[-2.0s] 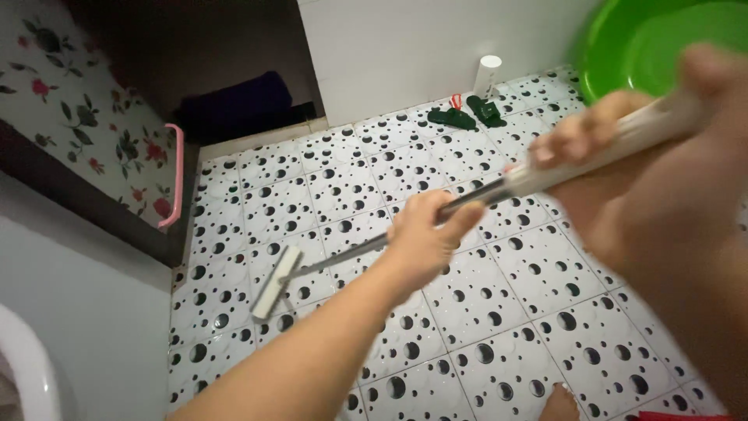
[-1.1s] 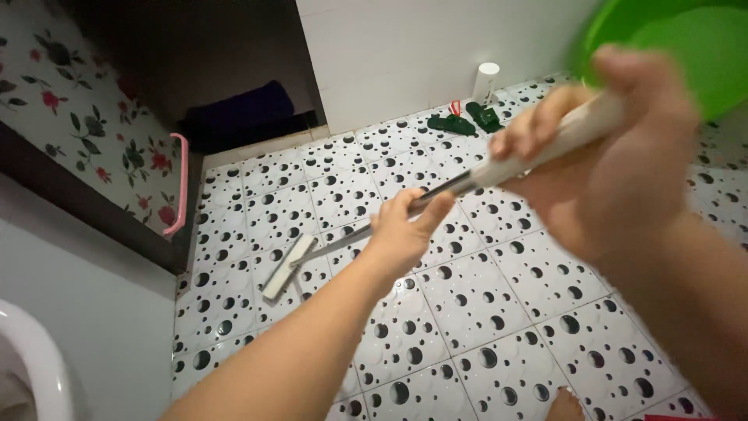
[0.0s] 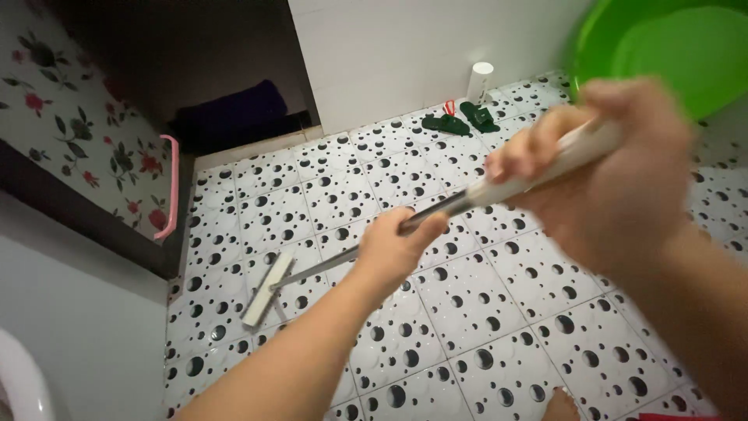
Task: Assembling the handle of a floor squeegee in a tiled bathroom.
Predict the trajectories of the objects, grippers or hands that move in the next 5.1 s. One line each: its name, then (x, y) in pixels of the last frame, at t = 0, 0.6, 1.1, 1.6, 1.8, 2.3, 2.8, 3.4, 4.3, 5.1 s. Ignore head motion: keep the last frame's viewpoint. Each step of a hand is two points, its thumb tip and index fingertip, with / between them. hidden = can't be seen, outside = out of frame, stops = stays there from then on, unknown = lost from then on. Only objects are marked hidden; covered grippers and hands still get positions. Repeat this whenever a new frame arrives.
long-handled white floor squeegee: (352, 254) (323, 265) (353, 258) (358, 266) (377, 258) (301, 275) (373, 247) (328, 259) (343, 247) (292, 262)
left hand: (448, 221)/(416, 242) (405, 247)/(385, 256) (451, 221)/(421, 246) (462, 229)/(429, 255) (490, 210)/(452, 244) (385, 259)/(364, 255) (472, 205)/(445, 234) (415, 233)/(394, 235) (434, 206)/(413, 231) (362, 253)/(353, 248)
right hand: (595, 79)/(559, 143) (514, 161)/(494, 204) (617, 64)/(572, 140) (619, 72)/(583, 138) (710, 19)/(647, 112) (486, 172)/(459, 222) (702, 5)/(628, 110) (533, 122)/(516, 179) (578, 45)/(535, 119) (439, 197)/(419, 238)

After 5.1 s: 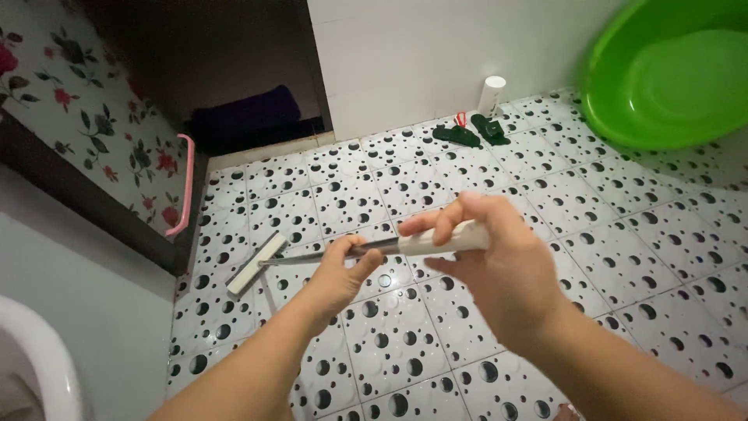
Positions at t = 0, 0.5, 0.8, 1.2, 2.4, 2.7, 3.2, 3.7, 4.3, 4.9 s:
long-handled white floor squeegee: (317, 257) (403, 232) (346, 240) (347, 244) (402, 237) (377, 236) (268, 290) (382, 264) (284, 292) (385, 248)
left hand: (381, 254)/(370, 249) (505, 187)/(478, 212) (422, 235)/(412, 241) (424, 224)/(406, 231) (500, 202)/(468, 224) (463, 214)/(438, 225) (350, 270)/(324, 264) (477, 209)/(438, 220) (359, 281)/(334, 270) (475, 202)/(443, 233)
right hand: (470, 199)/(449, 237) outside/(662, 110) (554, 156)/(524, 209) (544, 123)/(526, 164) (746, 19)/(674, 77) (655, 67)/(613, 136) (413, 203)/(413, 232) (648, 40)/(644, 88) (442, 216)/(436, 242) (691, 8)/(661, 74)

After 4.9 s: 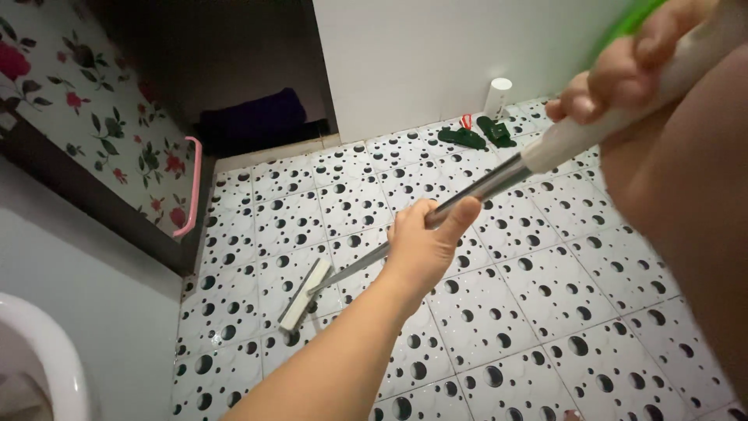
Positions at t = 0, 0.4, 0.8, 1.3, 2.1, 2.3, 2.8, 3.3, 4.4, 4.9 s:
long-handled white floor squeegee: (380, 251) (336, 281) (368, 265) (387, 265) (390, 239) (382, 227) (381, 237) (369, 224) (368, 229) (378, 239)
left hand: (471, 206)/(440, 237) (415, 254)/(393, 244) (448, 211)/(439, 229) (511, 192)/(488, 218) (476, 202)/(465, 216) (451, 213)/(440, 209) (465, 196)/(446, 195) (440, 212)/(426, 202) (445, 208)/(431, 217) (475, 205)/(448, 226)
right hand: (682, 12)/(653, 79) (571, 141)/(553, 198) (684, 53)/(595, 168) outside/(647, 135) (647, 59)/(565, 160) (535, 155)/(493, 215) (585, 69)/(539, 160) (518, 133)/(486, 183) (534, 120)/(500, 192) (603, 95)/(567, 166)

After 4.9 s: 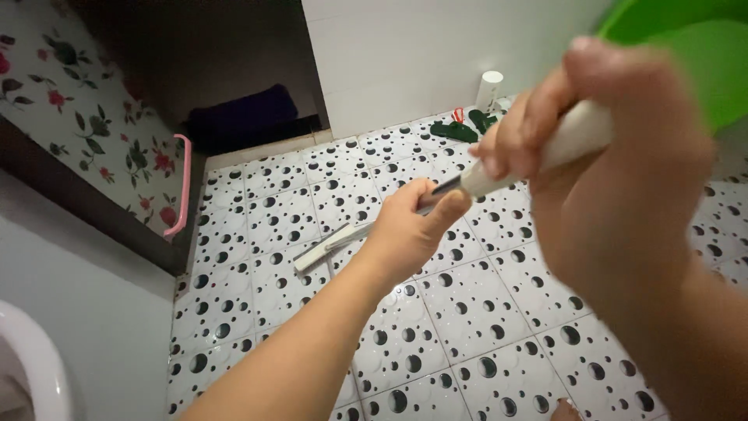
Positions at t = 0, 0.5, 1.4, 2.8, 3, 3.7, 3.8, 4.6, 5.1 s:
long-handled white floor squeegee: (366, 230) (358, 236) (330, 246) (356, 223) (345, 227) (318, 250) (304, 252) (341, 211) (345, 220)
left hand: (465, 195)/(439, 216) (443, 232)/(419, 229) (435, 203)/(420, 223) (442, 212)/(427, 220) (411, 241)/(397, 237) (404, 229)/(383, 238) (381, 250)/(359, 249) (418, 176)/(418, 180) (473, 145)/(466, 129)
right hand: (592, 71)/(556, 147) (532, 153)/(497, 209) (557, 55)/(507, 108) (505, 140)/(496, 200) (458, 232)/(456, 252) (474, 149)/(467, 197) (426, 212)/(417, 249) (465, 70)/(448, 130) (487, 36)/(496, 75)

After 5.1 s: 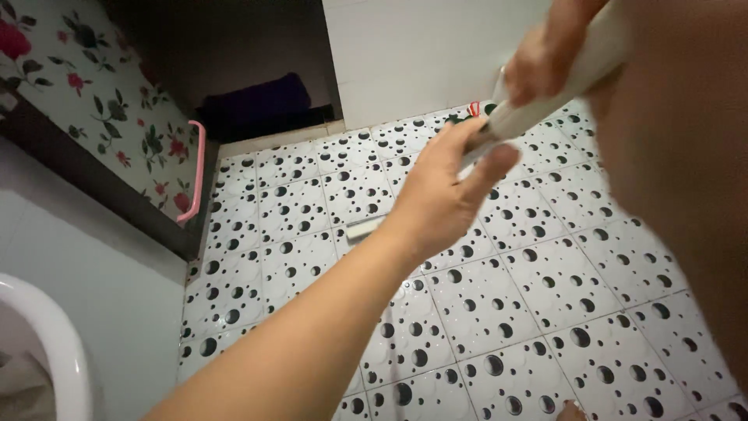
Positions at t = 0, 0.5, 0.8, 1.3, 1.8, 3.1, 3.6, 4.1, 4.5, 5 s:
long-handled white floor squeegee: (379, 226) (437, 202) (460, 209) (440, 205) (458, 202) (482, 231) (472, 235) (460, 225) (460, 219) (476, 220)
left hand: (516, 151)/(503, 132) (525, 179)/(507, 162) (610, 153)/(559, 158) (512, 204)/(492, 182) (556, 176)/(534, 166) (604, 180)/(573, 178) (611, 168)/(565, 187) (570, 207)/(530, 200) (552, 214)/(521, 192) (637, 158)/(570, 186)
right hand: (559, 40)/(556, 81) (595, 86)/(580, 138) (681, 65)/(602, 101) (664, 132)/(538, 177) outside/(604, 139) outside/(686, 151) outside/(653, 140) outside/(617, 184) (689, 172)/(589, 203) outside/(711, 126)

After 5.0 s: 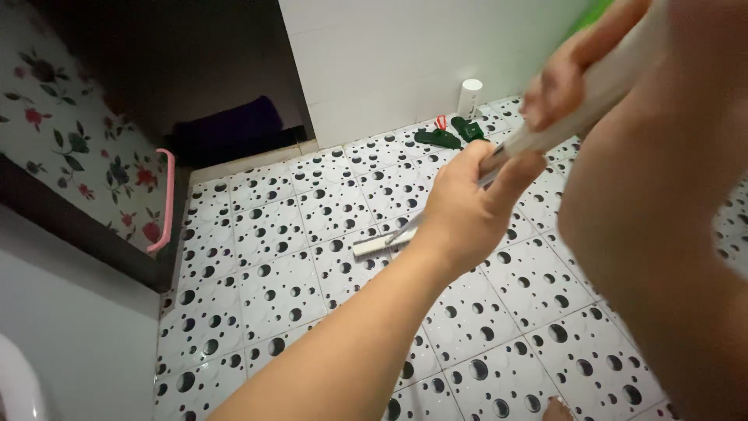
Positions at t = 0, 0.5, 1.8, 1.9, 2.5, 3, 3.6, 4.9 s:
long-handled white floor squeegee: (415, 221) (400, 224) (387, 209) (392, 206) (385, 215) (380, 214) (388, 210) (369, 200)
left hand: (545, 155)/(504, 185) (519, 172)/(497, 184) (479, 179)/(462, 177) (482, 173)/(465, 168) (513, 155)/(486, 178) (491, 168)/(467, 181) (526, 158)/(493, 181) (442, 186)/(430, 187)
right hand: (670, 35)/(587, 124) (605, 96)/(527, 151) (552, 89)/(501, 146) (555, 93)/(505, 141) (564, 73)/(511, 131) (566, 87)/(506, 133) (599, 96)/(525, 139) (507, 114)/(469, 155)

